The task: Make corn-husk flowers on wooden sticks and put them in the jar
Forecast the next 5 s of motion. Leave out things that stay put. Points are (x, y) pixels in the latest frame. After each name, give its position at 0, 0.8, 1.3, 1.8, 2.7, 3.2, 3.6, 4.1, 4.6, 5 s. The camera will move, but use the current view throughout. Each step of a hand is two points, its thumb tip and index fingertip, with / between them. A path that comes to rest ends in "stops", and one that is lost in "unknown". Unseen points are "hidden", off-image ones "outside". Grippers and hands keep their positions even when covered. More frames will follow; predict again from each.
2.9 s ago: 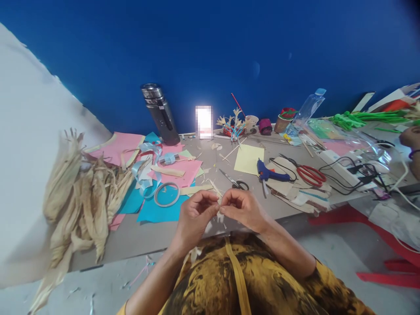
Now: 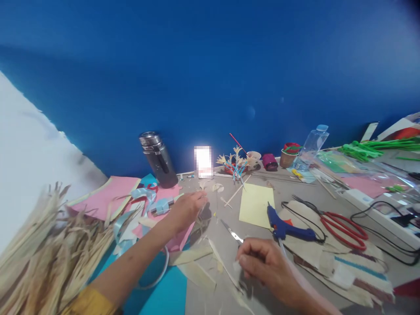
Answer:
small piece of white tape: (236, 265) (203, 218) (208, 220) (207, 223) (207, 232) (207, 234) (209, 218) stops
left hand: (197, 206)/(207, 207) (206, 221)/(206, 225) (205, 221)/(205, 226) (204, 223)/(202, 223) (205, 230)/(207, 235) (188, 220)/(181, 233) (200, 220)/(196, 240) (198, 220)/(201, 232) (205, 228)/(200, 232) (196, 231)/(200, 235)
right hand: (236, 260)/(240, 270) (203, 214)/(210, 224) (210, 215)/(214, 230) (210, 219)/(213, 232) (209, 231)/(212, 240) (208, 226)/(211, 238) (211, 213)/(212, 231) stops

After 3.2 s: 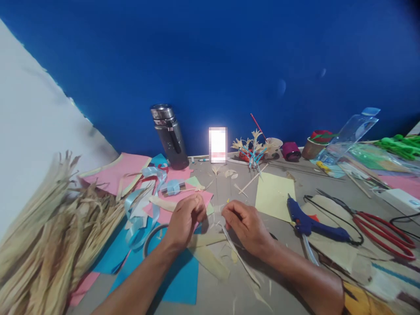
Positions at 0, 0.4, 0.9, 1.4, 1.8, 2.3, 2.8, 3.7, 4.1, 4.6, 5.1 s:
small piece of white tape: (222, 219) (226, 202) (226, 204) (225, 205) (225, 205) (226, 204) (221, 211) stops
left hand: (203, 202)/(195, 215) (216, 204)/(210, 223) (214, 203)/(216, 216) (222, 213)/(215, 216) (211, 214)/(215, 219) (218, 208)/(222, 215) (219, 217)/(218, 220) (224, 219)/(224, 220) stops
right hand: (224, 211)/(227, 224) (231, 197)/(229, 217) (229, 199)/(229, 216) (228, 199)/(227, 217) (228, 199)/(226, 217) (230, 199)/(229, 215) (224, 209)/(229, 228) (223, 211)/(225, 215) stops

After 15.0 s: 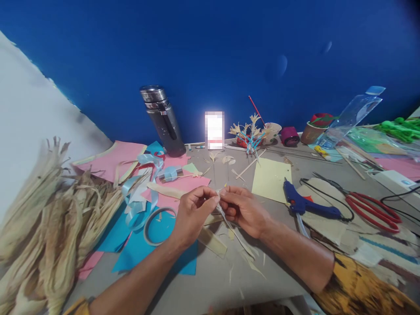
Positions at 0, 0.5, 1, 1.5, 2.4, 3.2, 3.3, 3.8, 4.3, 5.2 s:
small piece of white tape: (219, 198) (216, 197) (215, 193) (220, 203) (219, 196) (220, 202) (220, 203) (221, 204) (220, 203) (228, 188)
left hand: (218, 199)/(218, 202) (216, 201)/(214, 204) (210, 195)/(210, 202) (215, 205)/(215, 211) (217, 200)/(217, 206) (216, 206)/(216, 210) (216, 206)/(216, 211) (219, 207)/(220, 210) (217, 208)/(218, 210) (221, 205)/(216, 217)
right hand: (219, 194)/(225, 202) (217, 197)/(223, 203) (225, 198)/(222, 201) (225, 202)/(223, 208) (225, 200)/(224, 207) (227, 202)/(225, 208) (226, 202)/(226, 208) (229, 203)/(228, 209) (228, 206)/(227, 210) (234, 185)/(235, 189)

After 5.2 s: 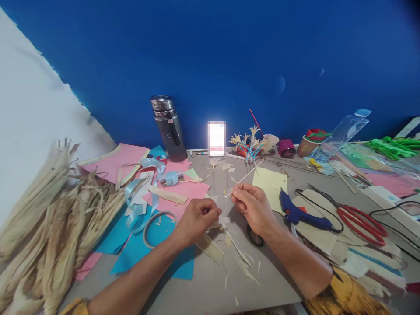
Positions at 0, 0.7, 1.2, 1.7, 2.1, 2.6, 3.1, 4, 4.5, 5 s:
corn-husk flower on a wooden stick: (213, 165) (213, 165) (213, 165) (211, 165) (203, 174) (203, 183) (199, 189) (203, 194) (205, 195) (207, 199)
small piece of white tape: (228, 195) (220, 197) (228, 183) (222, 185) (215, 187) (216, 194) (212, 198) (210, 207) (211, 206) hidden
left hand: (220, 212)/(215, 223) (218, 206)/(216, 211) (205, 194)/(202, 199) (189, 183)/(186, 188) (197, 188)/(195, 192) (204, 197)/(202, 200) (205, 198)/(204, 200) (204, 213)/(204, 207) (206, 215)/(205, 211) (207, 216)/(208, 212)
right hand: (233, 192)/(234, 197) (224, 199)/(225, 206) (230, 182)/(228, 188) (212, 172)/(218, 171) (217, 190)/(215, 190) (220, 196)/(217, 196) (217, 200)/(212, 202) (211, 214)/(210, 209) (213, 205)/(215, 209) (211, 210)/(217, 210)

